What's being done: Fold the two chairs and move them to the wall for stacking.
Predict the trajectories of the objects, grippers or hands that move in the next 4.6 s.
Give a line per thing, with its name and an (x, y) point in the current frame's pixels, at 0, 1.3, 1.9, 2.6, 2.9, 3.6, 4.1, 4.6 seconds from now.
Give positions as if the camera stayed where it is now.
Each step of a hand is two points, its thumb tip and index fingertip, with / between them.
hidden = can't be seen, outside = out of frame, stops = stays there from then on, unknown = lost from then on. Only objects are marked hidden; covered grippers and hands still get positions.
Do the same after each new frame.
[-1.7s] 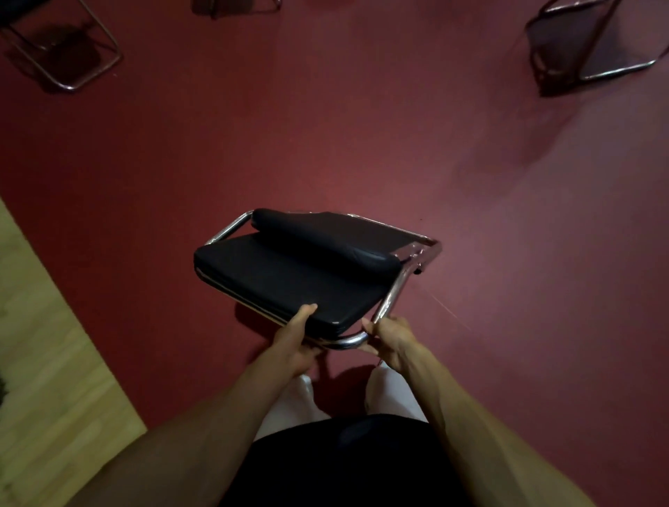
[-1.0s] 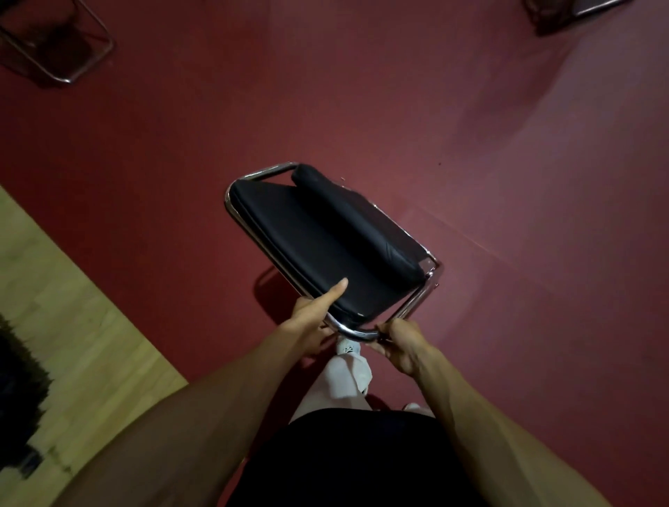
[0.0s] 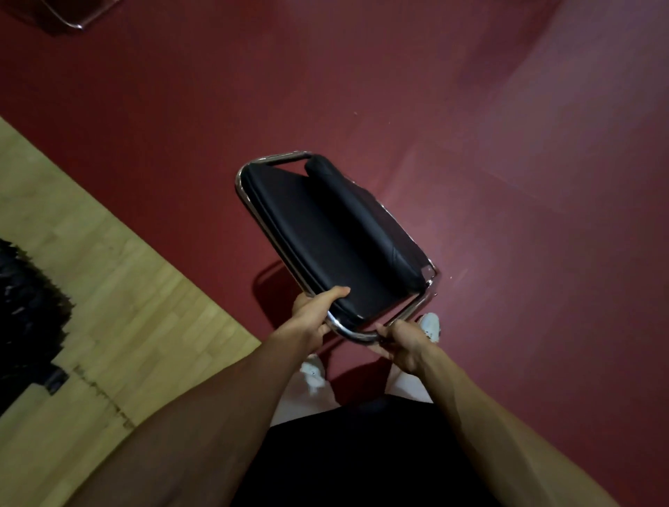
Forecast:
black folding chair with chrome frame: (337, 244) (264, 498) outside outside outside outside outside outside
left hand: (349, 292)/(336, 290) outside outside outside outside outside outside outside
right hand: (377, 334)/(372, 325) outside/(365, 475) outside outside outside outside outside outside

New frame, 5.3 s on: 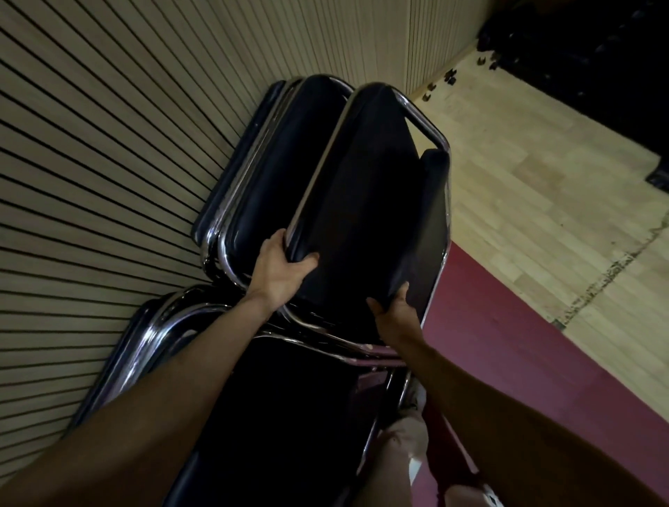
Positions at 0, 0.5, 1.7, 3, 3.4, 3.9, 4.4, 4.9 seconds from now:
black folding chair with chrome frame: (371, 214) (379, 233) hidden hidden hidden hidden hidden hidden
left hand: (319, 253)/(307, 242) (327, 275)/(302, 240) unknown
right hand: (369, 296)/(409, 279) (420, 307)/(419, 317) unknown

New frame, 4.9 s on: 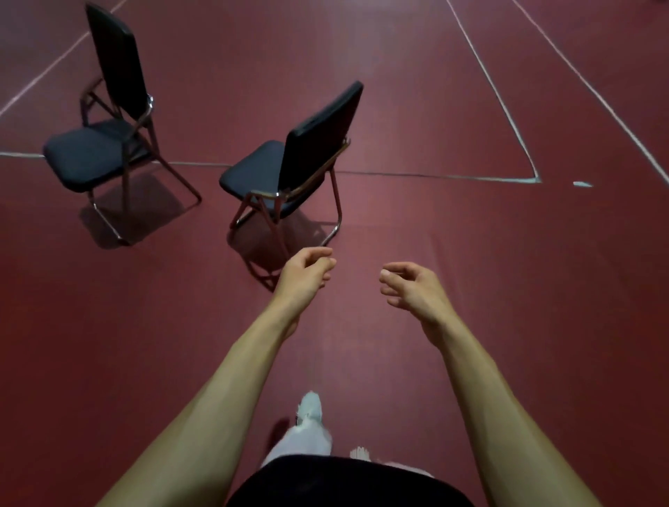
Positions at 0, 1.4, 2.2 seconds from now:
left hand: (330, 260)/(333, 250) (397, 38)/(395, 37) (345, 10)/(341, 11)
right hand: (380, 271)/(380, 269) (418, 40)/(418, 42) (358, 8)/(353, 12)

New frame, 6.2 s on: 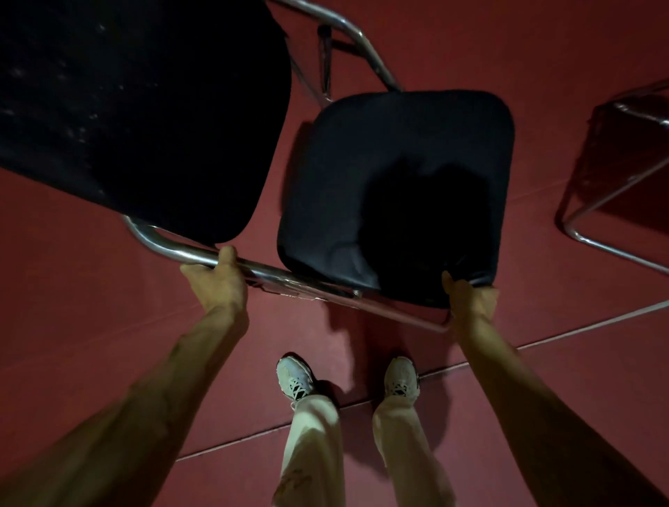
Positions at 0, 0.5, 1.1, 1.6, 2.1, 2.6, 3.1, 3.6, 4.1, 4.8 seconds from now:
black folding chair with speckled backrest: (293, 167) (251, 154) (173, 109) (127, 123) (108, 116) (123, 96) (110, 83) (30, 33) (8, 7) outside
left hand: (229, 244)/(223, 253) (180, 219)/(156, 224) (93, 217)/(96, 238) outside outside outside outside outside outside outside

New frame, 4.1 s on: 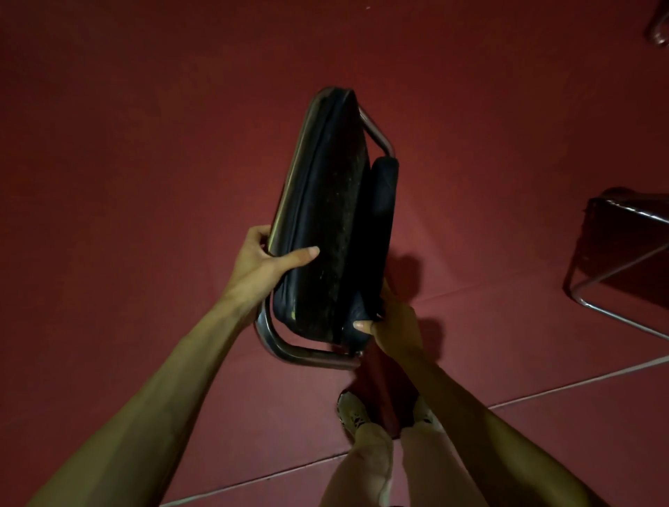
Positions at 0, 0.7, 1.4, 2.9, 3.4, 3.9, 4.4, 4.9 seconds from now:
black folding chair with speckled backrest: (334, 230) (339, 167) (274, 123) (200, 135) (122, 114) (84, 96) (118, 38) outside
left hand: (317, 251)/(286, 230) (320, 143)/(295, 143) (260, 96)/(255, 110) (175, 133)/(187, 137) (113, 115)/(133, 123) (75, 95)/(94, 107) (103, 29)/(114, 40) outside
right hand: (354, 324)/(379, 271) (355, 249)/(381, 215) (318, 204)/(338, 218) (141, 210)/(133, 197) (71, 183)/(56, 170) (33, 153)/(20, 141) (61, 69)/(55, 58) (23, 21)/(19, 9)

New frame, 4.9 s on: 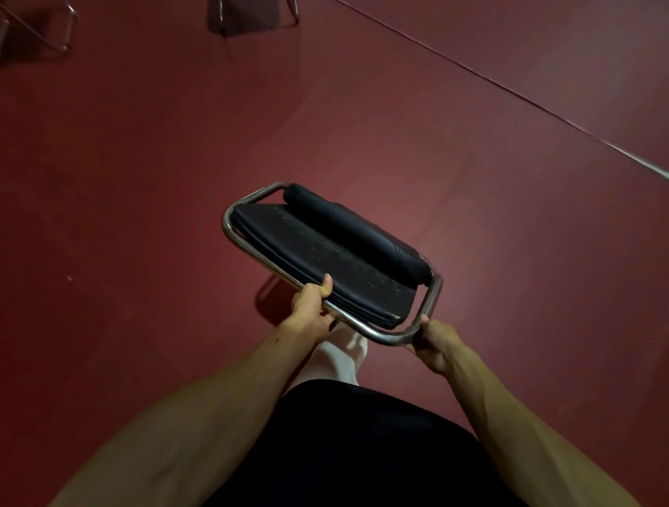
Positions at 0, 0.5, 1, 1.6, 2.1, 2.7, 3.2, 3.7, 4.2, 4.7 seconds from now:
black folding chair with speckled backrest: (332, 261) (311, 416) outside outside outside outside outside outside outside hidden
left hand: (337, 281)/(330, 282) (310, 446)/(301, 434) outside outside outside outside outside outside unknown
right hand: (417, 323)/(410, 324) outside outside outside outside outside outside outside unknown

